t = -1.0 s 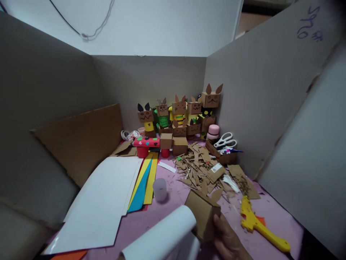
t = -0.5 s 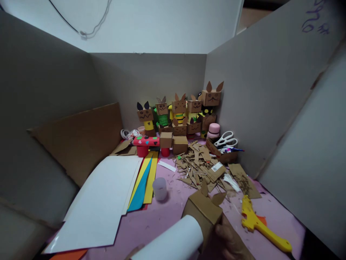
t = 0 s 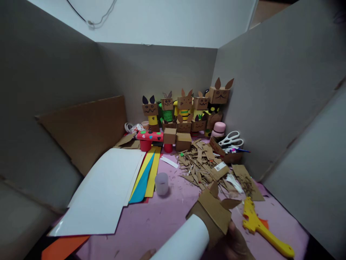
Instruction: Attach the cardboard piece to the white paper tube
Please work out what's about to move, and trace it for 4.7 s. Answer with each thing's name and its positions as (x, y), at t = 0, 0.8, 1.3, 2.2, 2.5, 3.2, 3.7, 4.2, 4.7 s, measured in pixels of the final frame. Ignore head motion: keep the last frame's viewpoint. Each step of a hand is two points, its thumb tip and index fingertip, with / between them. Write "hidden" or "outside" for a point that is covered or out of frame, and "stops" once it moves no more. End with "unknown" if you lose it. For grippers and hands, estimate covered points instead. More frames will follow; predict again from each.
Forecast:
long white paper tube: (183, 242) (151, 228) (152, 224) (154, 217) (157, 213) (157, 218) stops
cardboard animal head with white tube body: (211, 215) (207, 219) (198, 236) (202, 231) (203, 227) (204, 233) stops
left hand: (212, 217)/(211, 196) (207, 220)/(207, 205) unknown
right hand: (231, 223)/(216, 211) (225, 212)/(210, 209) (219, 229)/(218, 220) (210, 250)/(197, 210) (210, 246)/(199, 210) (206, 246)/(201, 214) stops

